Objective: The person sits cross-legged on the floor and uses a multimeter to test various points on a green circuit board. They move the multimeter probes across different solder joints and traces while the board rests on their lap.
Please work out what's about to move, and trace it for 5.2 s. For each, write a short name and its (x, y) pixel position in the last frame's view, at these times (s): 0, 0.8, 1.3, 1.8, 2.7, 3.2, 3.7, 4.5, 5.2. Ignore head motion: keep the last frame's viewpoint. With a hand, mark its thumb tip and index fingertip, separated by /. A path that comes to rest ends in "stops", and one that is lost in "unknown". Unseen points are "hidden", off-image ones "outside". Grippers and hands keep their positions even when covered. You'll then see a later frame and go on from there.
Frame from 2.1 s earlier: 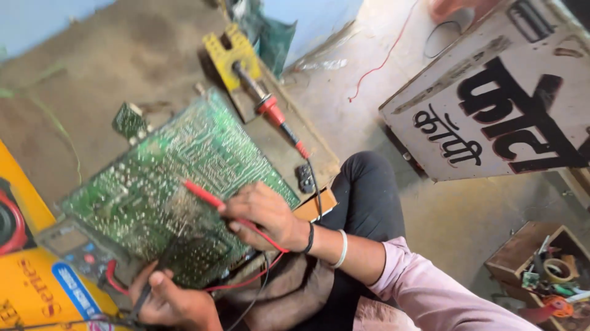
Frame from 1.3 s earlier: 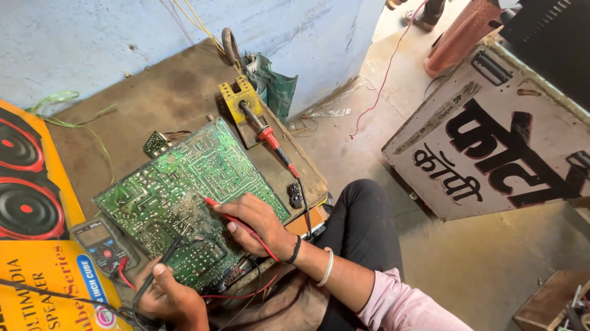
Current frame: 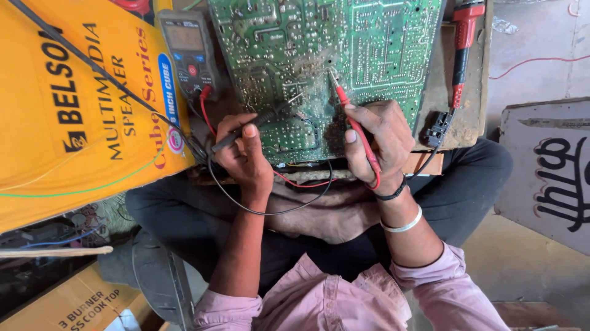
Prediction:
red multimeter probe: (351, 115) (351, 129) (347, 126) (339, 129) (340, 132) (347, 112) (342, 109) (331, 115) (331, 112)
right hand: (349, 125)/(353, 106) (351, 133)/(349, 118) (346, 130)/(344, 115) (329, 125)/(333, 108) (330, 127)/(334, 113) (341, 121)/(351, 109) (338, 116)/(343, 99) (327, 123)/(326, 105) (327, 119)/(326, 101)

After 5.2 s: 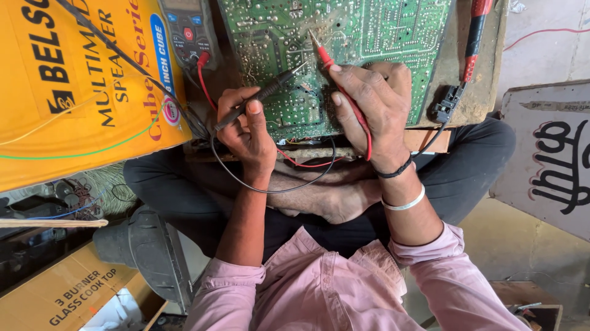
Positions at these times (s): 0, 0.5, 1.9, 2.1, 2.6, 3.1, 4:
red multimeter probe: (339, 84) (365, 87) (354, 107) stops
right hand: (335, 92)/(335, 71) (363, 97)/(359, 66) (336, 94)/(343, 81) (334, 96)/(340, 83) (333, 98)/(339, 84) (330, 101)/(336, 88) (337, 96)/(342, 85)

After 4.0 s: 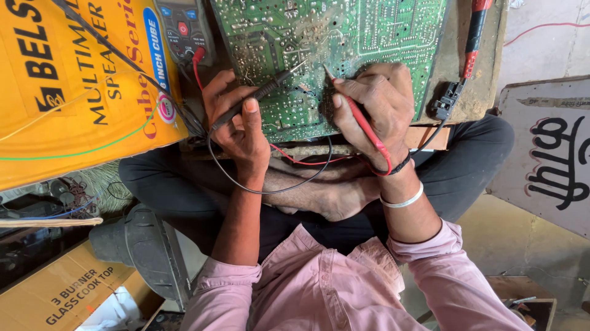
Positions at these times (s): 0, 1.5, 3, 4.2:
right hand: (335, 94)/(340, 83) (333, 94)/(337, 81) (331, 96)/(339, 85) (332, 106)/(333, 81)

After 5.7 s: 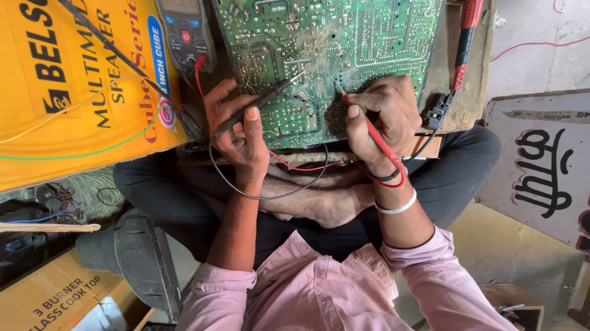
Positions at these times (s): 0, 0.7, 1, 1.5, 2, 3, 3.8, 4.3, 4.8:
red multimeter probe: (368, 124) (361, 124) (360, 132) (365, 132) (365, 138) (364, 136) (380, 122) (384, 126) (384, 133)
right hand: (353, 104)/(355, 97) (343, 106)/(347, 99) (340, 114)/(343, 105) (346, 115)/(350, 108) (344, 122)/(343, 112) (343, 119)/(342, 112) (371, 96)/(370, 93) (372, 98)/(369, 97) (370, 108)/(367, 104)

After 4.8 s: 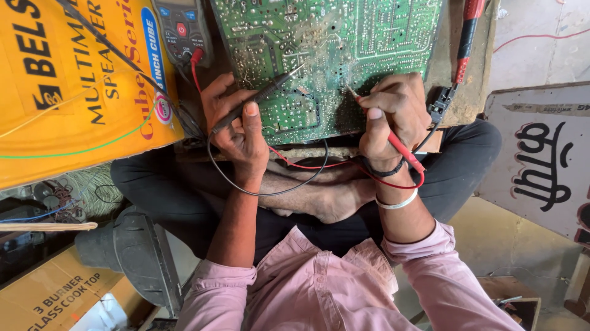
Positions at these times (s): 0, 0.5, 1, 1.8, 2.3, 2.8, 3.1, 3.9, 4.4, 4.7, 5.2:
red multimeter probe: (384, 129) (391, 190) (394, 227) (441, 301) (410, 229) (372, 200) (326, 202) (329, 196) (333, 187) (335, 192) (334, 192)
black multimeter probe: (254, 98) (251, 96) (233, 132) (384, 242) (370, 244) (326, 209) (312, 198) (312, 178) (318, 171) (319, 176) (318, 177)
left hand: (252, 107)/(258, 94) (248, 101)/(248, 91) (242, 136)/(239, 113) (396, 248)/(410, 219) (381, 257)/(388, 223) outside (419, 316)/(426, 311) (427, 325)/(436, 319) outside outside outside
right hand: (369, 103)/(367, 100) (383, 176)/(385, 166) (377, 218)/(401, 214) (421, 301)/(439, 283) (381, 226)/(402, 216) (360, 199)/(368, 189) (323, 210)/(319, 194) (320, 193)/(320, 176) (324, 187)/(324, 172) (322, 189)/(324, 174) (321, 194)/(324, 175)

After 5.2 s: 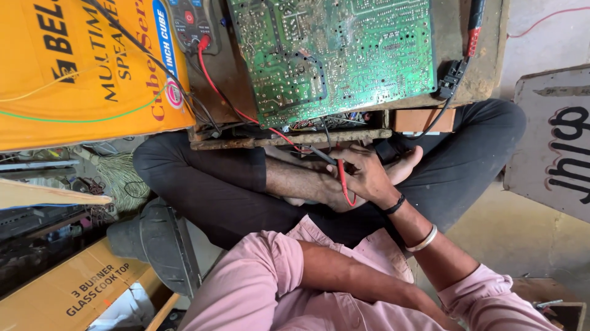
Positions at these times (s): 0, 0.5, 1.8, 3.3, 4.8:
red multimeter probe: (342, 173) (343, 174) (342, 175) (347, 177) outside
black multimeter probe: (325, 158) (326, 158) (324, 164) (321, 165) (206, 46)
large green circuit board: (332, 32) (332, 32) (332, 32) (332, 32) (310, 5)
left hand: outside outside (436, 320)/(456, 315) (422, 302)/(445, 294) (190, 40)/(197, 6)
right hand: (329, 175)/(332, 156) (330, 173)/(332, 156) (330, 172)/(331, 159) (330, 174)/(332, 162) outside

